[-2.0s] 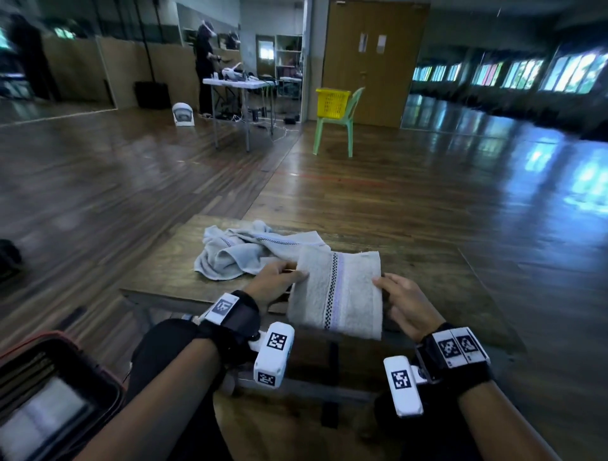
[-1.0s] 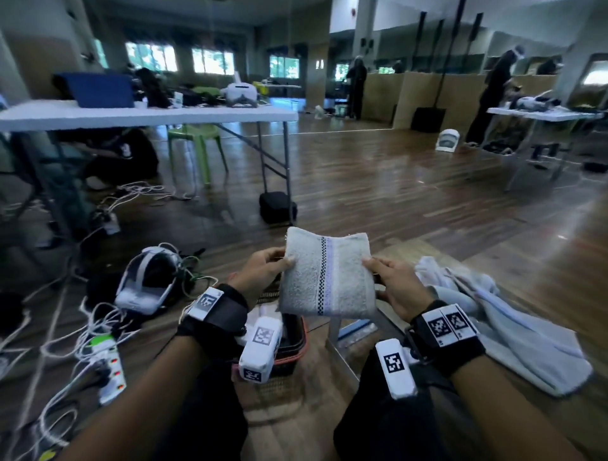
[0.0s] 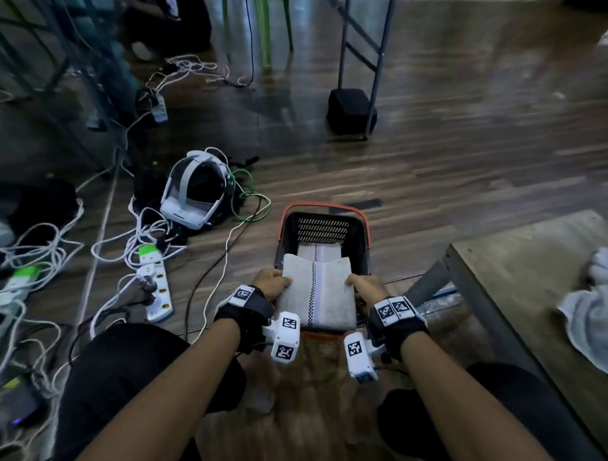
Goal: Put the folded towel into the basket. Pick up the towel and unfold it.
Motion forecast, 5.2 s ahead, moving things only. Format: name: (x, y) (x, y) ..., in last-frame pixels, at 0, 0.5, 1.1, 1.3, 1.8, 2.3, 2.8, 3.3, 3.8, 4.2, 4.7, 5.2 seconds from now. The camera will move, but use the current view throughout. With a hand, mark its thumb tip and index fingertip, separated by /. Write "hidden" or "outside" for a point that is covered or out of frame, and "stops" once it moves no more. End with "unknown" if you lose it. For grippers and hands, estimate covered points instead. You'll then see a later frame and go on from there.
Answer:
white towel with checkered stripe: (318, 292) (323, 258) (320, 256) (319, 256) (318, 260) (323, 253) stops
white towel with checkered stripe: (594, 333) (594, 333) (594, 333) (594, 333) (594, 333) (594, 333) (594, 333) (594, 333) (594, 333) outside outside (607, 442)
left hand: (290, 284)/(295, 284) (304, 250)/(304, 254) (300, 250)/(299, 249) (300, 251)/(295, 246) (310, 259)/(304, 246) (318, 250)/(311, 254) (374, 178)/(359, 172) outside outside outside outside outside
right hand: (343, 283)/(348, 290) (341, 253)/(340, 256) (337, 248)/(335, 253) (339, 248)/(336, 249) (326, 258)/(333, 245) (332, 261)/(336, 261) (453, 183)/(461, 191) outside outside outside outside outside

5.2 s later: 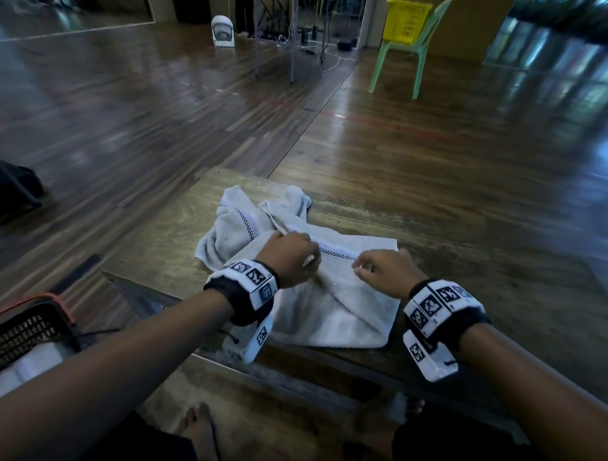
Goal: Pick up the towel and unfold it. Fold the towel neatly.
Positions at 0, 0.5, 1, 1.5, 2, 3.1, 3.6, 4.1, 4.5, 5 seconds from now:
white towel with checkered stripe: (333, 290) (328, 305) (327, 288) (328, 228) (391, 115) (421, 167) (481, 47) (431, 196) (392, 300) (370, 307)
left hand: (321, 258)/(319, 257) (303, 232)/(297, 227) (302, 213)/(302, 213) (275, 82)/(273, 92) unknown
right hand: (355, 265)/(353, 268) (347, 239)/(338, 232) (348, 234)/(355, 233) (461, 72)/(464, 66) unknown

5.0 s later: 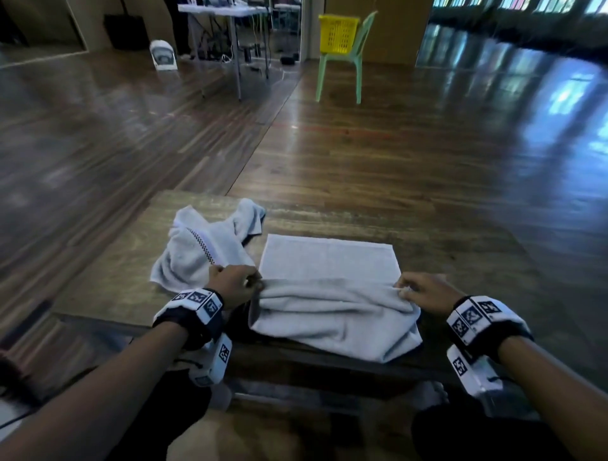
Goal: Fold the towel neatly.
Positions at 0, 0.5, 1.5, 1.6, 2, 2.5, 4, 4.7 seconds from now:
white towel with checkered stripe: (331, 299) (335, 324) (335, 324) (336, 323) (336, 321) (332, 321) (369, 189) (349, 312)
left hand: (263, 280)/(259, 280) (262, 297)/(253, 300) (270, 256)/(268, 257) (270, 257)/(268, 258) (263, 256)/(265, 252) (254, 258)/(256, 255) (246, 143)/(250, 143) (266, 292)/(267, 289)
right hand: (400, 295)/(399, 295) (402, 304)/(402, 307) (394, 271)/(392, 268) (395, 272)/(393, 270) (395, 270)/(393, 268) (398, 269)/(392, 261) (512, 185)/(515, 181) (432, 313)/(429, 309)

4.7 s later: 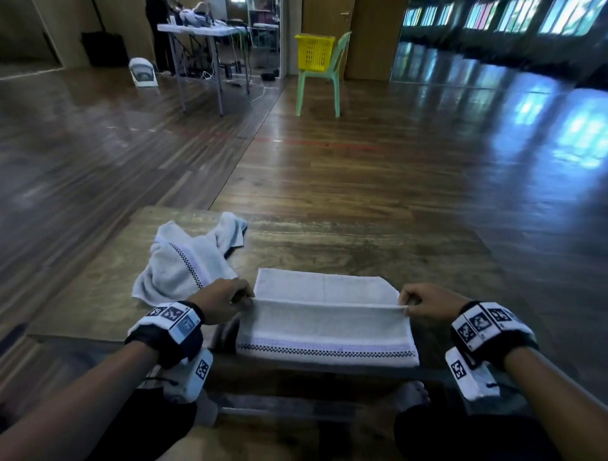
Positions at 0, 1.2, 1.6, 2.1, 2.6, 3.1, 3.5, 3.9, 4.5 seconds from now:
white towel with checkered stripe: (328, 317) (335, 317) (334, 315) (331, 316) (326, 317) (327, 304) (327, 307) (327, 307) (330, 235)
left hand: (248, 301)/(249, 299) (328, 310)/(334, 297) (328, 310)/(332, 296) (300, 305)/(299, 301) (253, 308)/(251, 301) (260, 268)/(261, 265) (265, 270)/(266, 269) (264, 273)/(263, 270) (253, 238)/(251, 230)
right hand: (405, 313)/(402, 309) (386, 291)/(373, 288) (387, 275)/(384, 276) (390, 308)/(389, 305) (394, 315)/(392, 309) (394, 274)/(390, 273) (392, 282)/(388, 282) (391, 283)/(385, 282) (413, 250)/(409, 240)

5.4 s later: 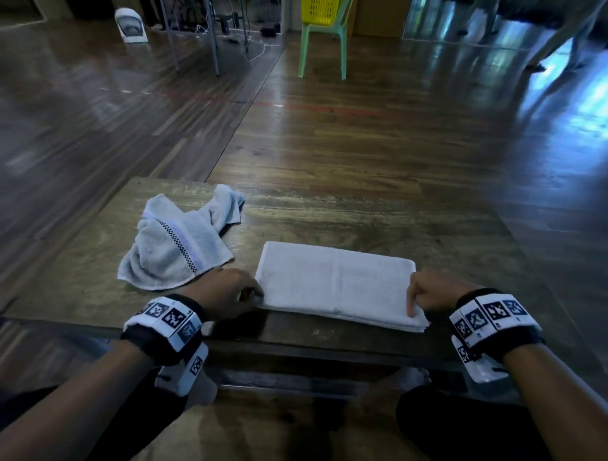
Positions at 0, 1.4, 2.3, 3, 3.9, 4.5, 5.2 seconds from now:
white towel with checkered stripe: (337, 285) (290, 277) (324, 282) (327, 282) (331, 294) (353, 321) (353, 318)
left hand: (261, 296)/(264, 292) (226, 257)/(217, 250) (342, 326)/(346, 311) (349, 325)/(354, 315) (319, 282)/(320, 259) (322, 283)/(323, 278) (318, 270)/(319, 273)
right hand: (420, 298)/(406, 312) (279, 210)/(276, 207) (362, 256)/(359, 254) (369, 261)/(366, 260) (374, 305)/(358, 310) (375, 284)/(374, 276) (375, 274)/(370, 279)

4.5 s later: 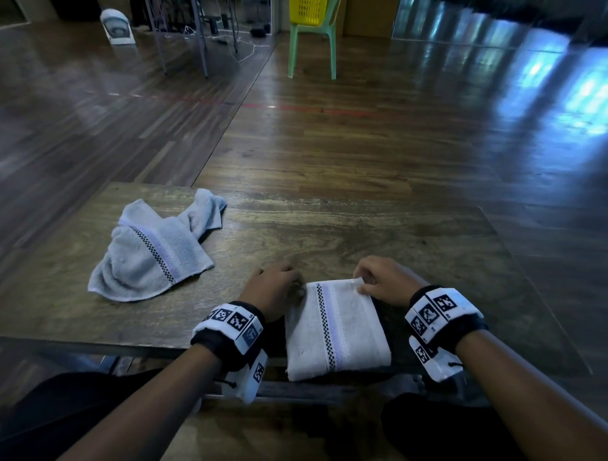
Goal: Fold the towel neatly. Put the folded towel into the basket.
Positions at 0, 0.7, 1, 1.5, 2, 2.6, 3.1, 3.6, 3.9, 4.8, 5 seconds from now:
white towel with checkered stripe: (334, 328) (335, 325) (337, 326) (333, 319) (334, 317) (333, 318) (330, 322) (316, 356) (288, 380) outside hidden
left hand: (302, 289)/(304, 284) (299, 276)/(300, 278) (325, 300)/(321, 299) (329, 308)/(318, 276) (288, 292)/(281, 287) (295, 310)/(277, 326) (298, 307)/(293, 313) (269, 331)/(270, 327) (196, 359)/(197, 365) unknown
right hand: (358, 288)/(356, 281) (357, 279)/(352, 283) (346, 295)/(352, 286) (343, 300)/(348, 274) (372, 289)/(373, 275) (362, 302)/(374, 317) (366, 315)/(363, 315) (372, 340)/(361, 335) (385, 349)/(367, 329) outside outside

